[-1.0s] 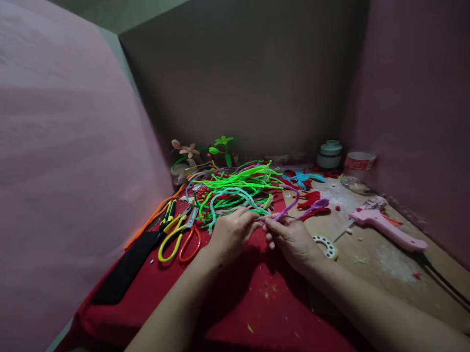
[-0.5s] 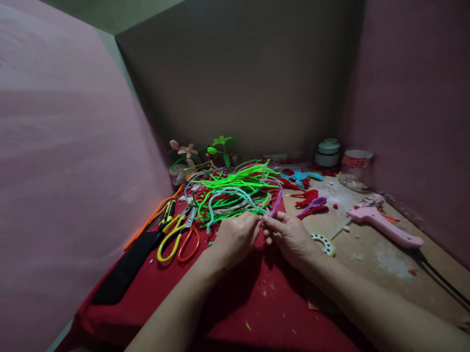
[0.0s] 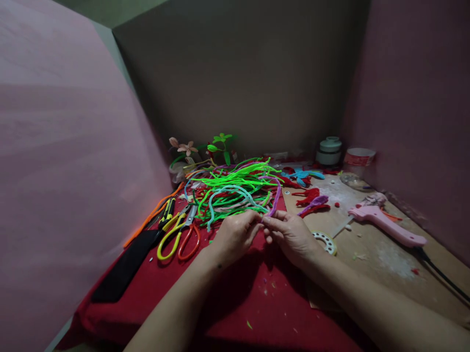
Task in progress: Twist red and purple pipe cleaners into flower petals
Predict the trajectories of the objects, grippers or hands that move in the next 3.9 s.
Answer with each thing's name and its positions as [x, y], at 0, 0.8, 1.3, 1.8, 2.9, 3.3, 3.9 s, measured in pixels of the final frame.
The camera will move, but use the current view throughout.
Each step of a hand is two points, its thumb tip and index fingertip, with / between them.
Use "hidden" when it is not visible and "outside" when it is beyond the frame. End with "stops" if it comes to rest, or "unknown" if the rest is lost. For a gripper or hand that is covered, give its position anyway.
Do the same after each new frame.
long purple pipe cleaner: [276, 201] [275, 208] [270, 210] [268, 215] [273, 210] stops
scissors with yellow and orange handles: [183, 232] [183, 232] [185, 230] hidden [242, 252] stops
left hand: [261, 225]/[264, 224] [266, 223]/[262, 232] [190, 235]/[185, 233] unknown

